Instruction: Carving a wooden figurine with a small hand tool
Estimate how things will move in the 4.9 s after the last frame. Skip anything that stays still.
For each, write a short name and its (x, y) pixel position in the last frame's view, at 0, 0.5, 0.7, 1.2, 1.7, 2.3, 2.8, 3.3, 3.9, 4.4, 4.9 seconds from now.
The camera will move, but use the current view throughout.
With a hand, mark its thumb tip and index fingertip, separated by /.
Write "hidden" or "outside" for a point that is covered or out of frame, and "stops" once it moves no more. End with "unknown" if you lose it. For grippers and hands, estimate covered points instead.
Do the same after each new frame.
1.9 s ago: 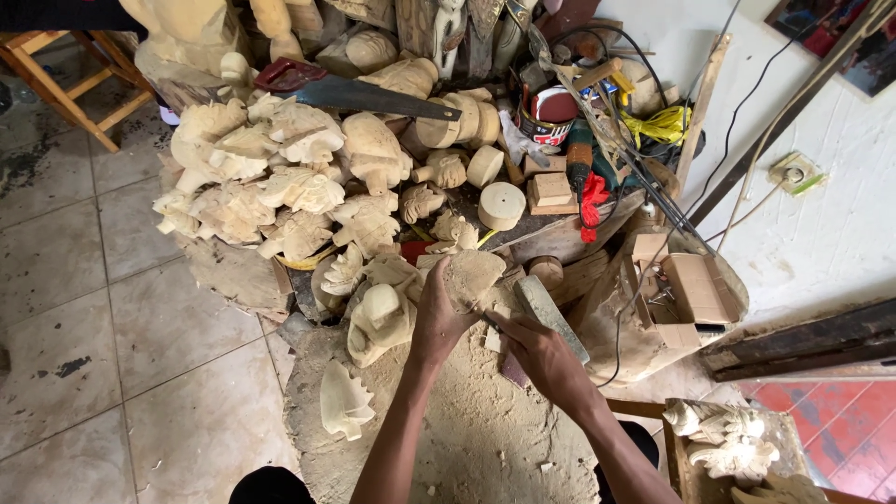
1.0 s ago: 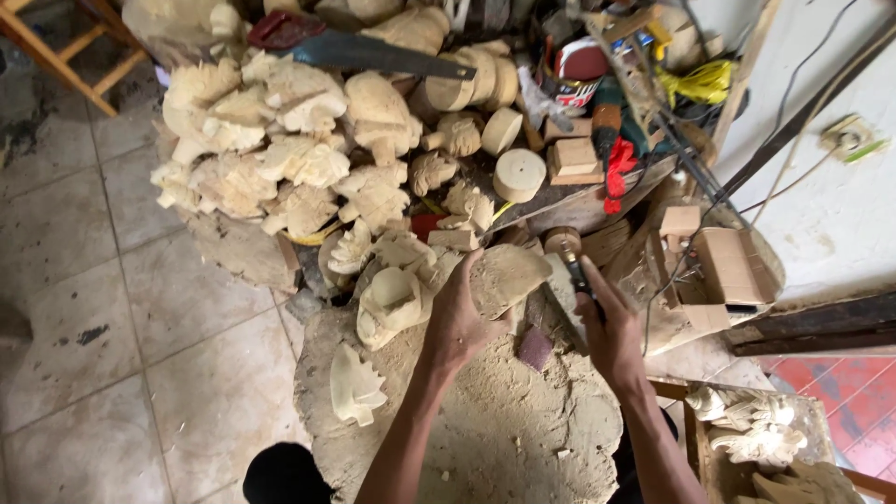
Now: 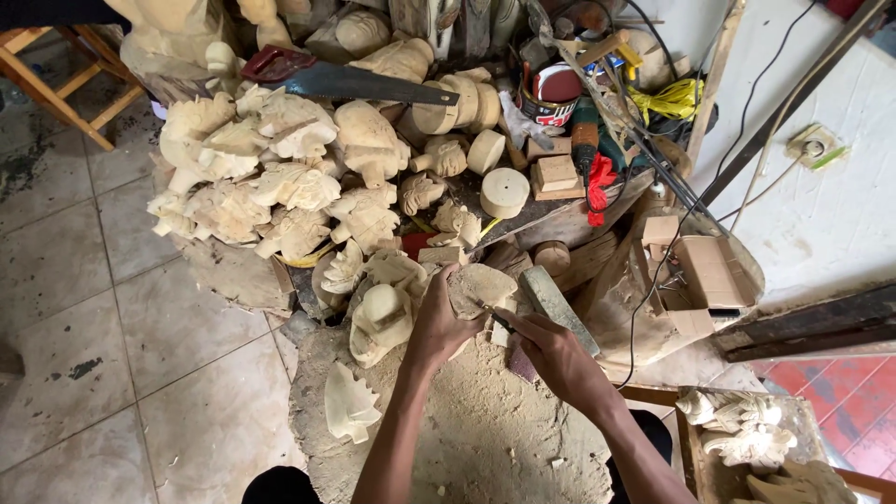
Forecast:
small dark-handled carving tool: (500, 318) (504, 323) (502, 315) (501, 323) (500, 325) (508, 310) (516, 303) (519, 296) (527, 289) stops
right hand: (520, 338)/(500, 315) (515, 338)/(504, 306) (520, 333)/(509, 310) (514, 336)/(501, 307) (513, 341)/(498, 309) (520, 330)/(510, 309) (528, 321)/(516, 295) (532, 318)/(517, 291) (530, 308)/(523, 286) (525, 307)/(519, 284) (526, 309)/(515, 286)

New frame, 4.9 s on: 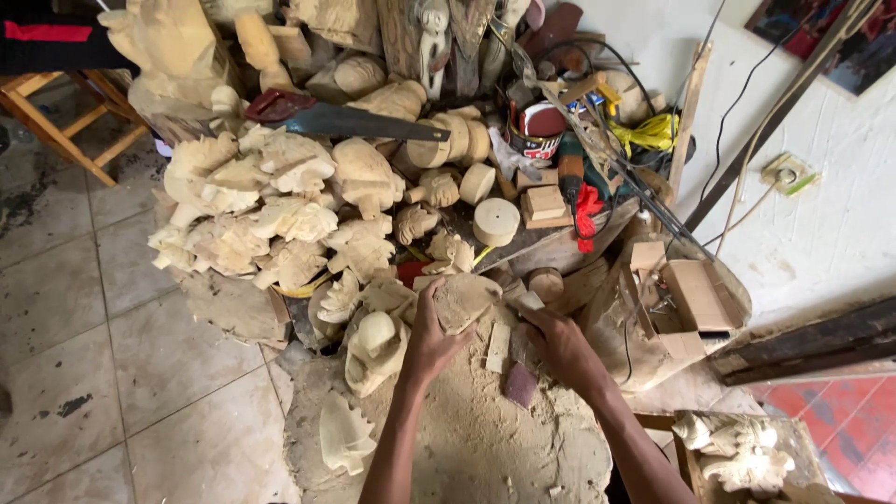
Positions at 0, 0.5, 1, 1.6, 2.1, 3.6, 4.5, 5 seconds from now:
small dark-handled carving tool: (517, 311) (526, 304) (515, 308) (517, 304) (514, 306) (510, 310) (508, 316) (489, 324)
right hand: (517, 326)/(506, 304) (528, 320)/(516, 292) (521, 329)/(515, 308) (524, 327)/(515, 307) (521, 329)/(511, 306) (519, 338)/(508, 327) (513, 336)/(504, 320) (499, 344)/(487, 326)

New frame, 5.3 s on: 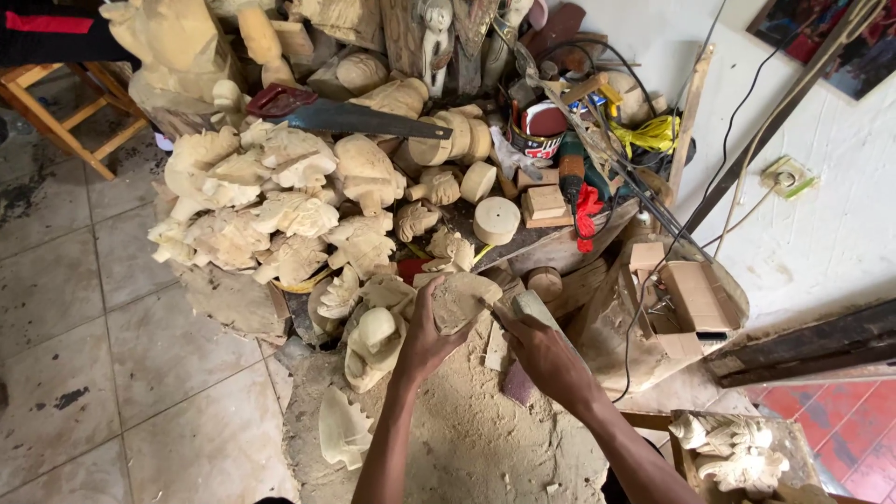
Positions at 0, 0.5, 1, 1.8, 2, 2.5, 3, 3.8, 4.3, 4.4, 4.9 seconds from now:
small dark-handled carving tool: (494, 315) (499, 311) (496, 321) (501, 316) (499, 312) (512, 306) (508, 301) (502, 302) (510, 300) stops
right hand: (504, 336)/(498, 329) (505, 334)/(494, 316) (507, 346)/(498, 334) (510, 343)/(495, 328) (505, 334)/(498, 320) (517, 326)/(504, 298) (515, 320)/(502, 295) (506, 314)/(492, 296) (517, 324)/(504, 301) (516, 321)/(502, 302) (516, 317)/(509, 294)

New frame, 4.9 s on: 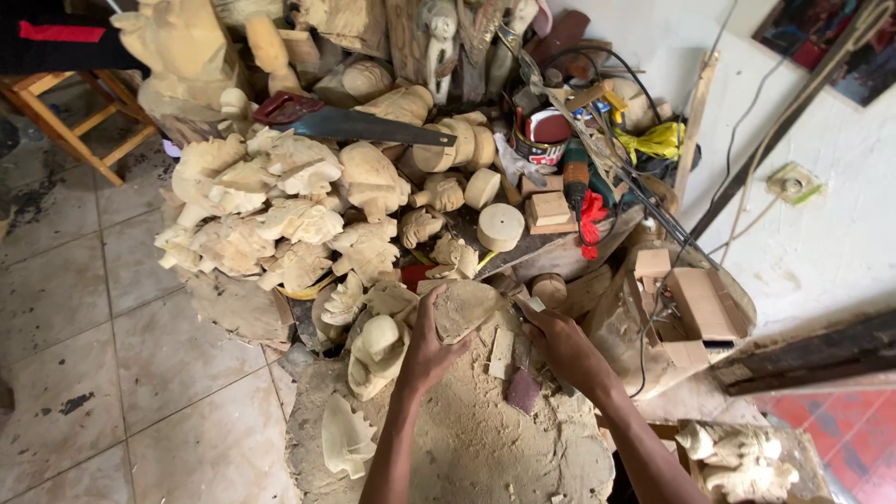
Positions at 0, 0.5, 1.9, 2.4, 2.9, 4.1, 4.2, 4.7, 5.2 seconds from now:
small dark-handled carving tool: (518, 311) (521, 313) (514, 311) (509, 317) (492, 330) (512, 316) (511, 317) (504, 322) (499, 324)
right hand: (520, 326)/(513, 303) (525, 334)/(517, 311) (525, 331)/(512, 304) (516, 335)/(506, 311) (502, 346)/(490, 326) (524, 338)/(510, 311) (524, 340)/(510, 312) (512, 341)/(503, 317) (506, 343)/(499, 319)

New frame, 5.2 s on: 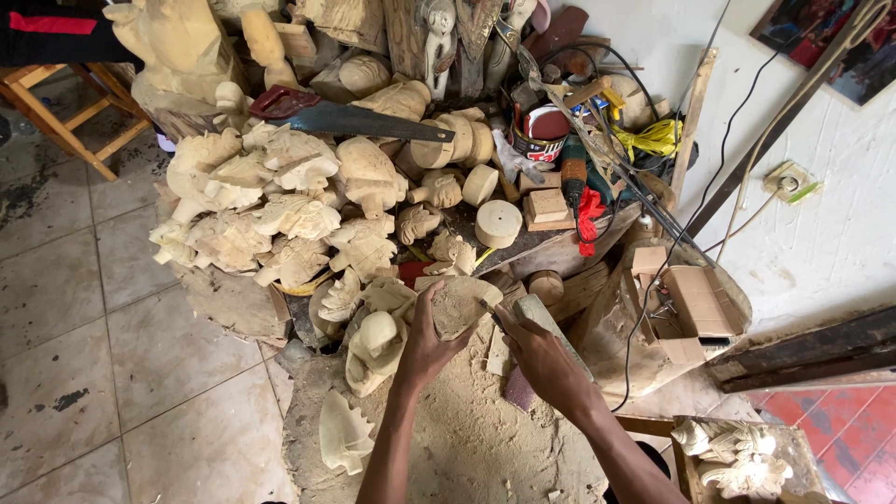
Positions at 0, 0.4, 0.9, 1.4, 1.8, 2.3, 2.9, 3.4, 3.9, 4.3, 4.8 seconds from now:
small dark-handled carving tool: (497, 319) (495, 320) (515, 304) (509, 318) (508, 319) (502, 321) (489, 324) (511, 318) (501, 322) (492, 330) (511, 320)
right hand: (504, 338)/(497, 315) (500, 341)/(494, 318) (517, 331)/(504, 282) (527, 349)/(508, 315) (524, 348)/(510, 309) (520, 349)/(505, 312) (518, 361)/(494, 321) (530, 351)/(515, 311) (519, 358)/(507, 317) (511, 367)/(498, 325) (527, 350)/(515, 310)

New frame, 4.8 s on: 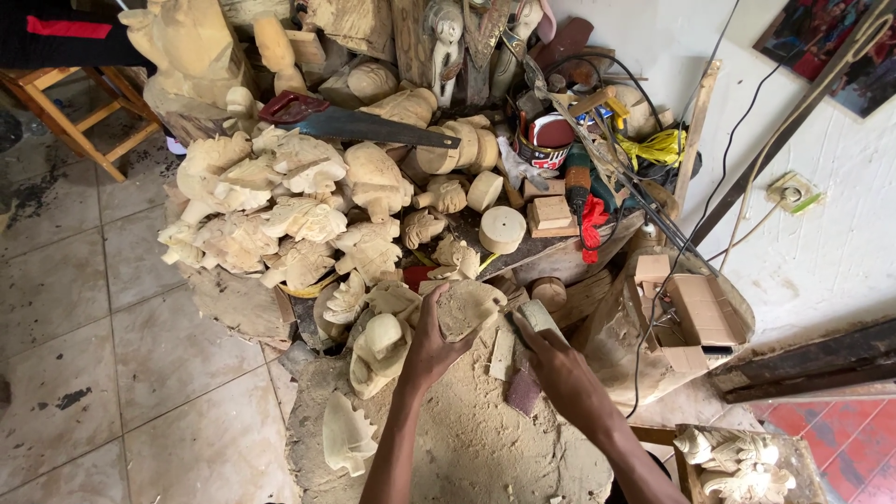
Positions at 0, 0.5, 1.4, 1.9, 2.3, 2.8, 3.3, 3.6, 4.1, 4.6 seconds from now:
small dark-handled carving tool: (514, 323) (502, 326) (505, 324) (513, 319) (515, 312) (508, 318) (502, 321) (496, 321) (505, 320) (494, 331)
right hand: (530, 354)/(518, 314) (521, 362)/(508, 322) (523, 349)/(507, 315) (528, 344)/(514, 308) (526, 339)/(516, 306) (522, 346)/(507, 311) (515, 348)/(502, 316) (514, 349)/(497, 315) (520, 347)/(507, 308) (511, 353)/(492, 321)

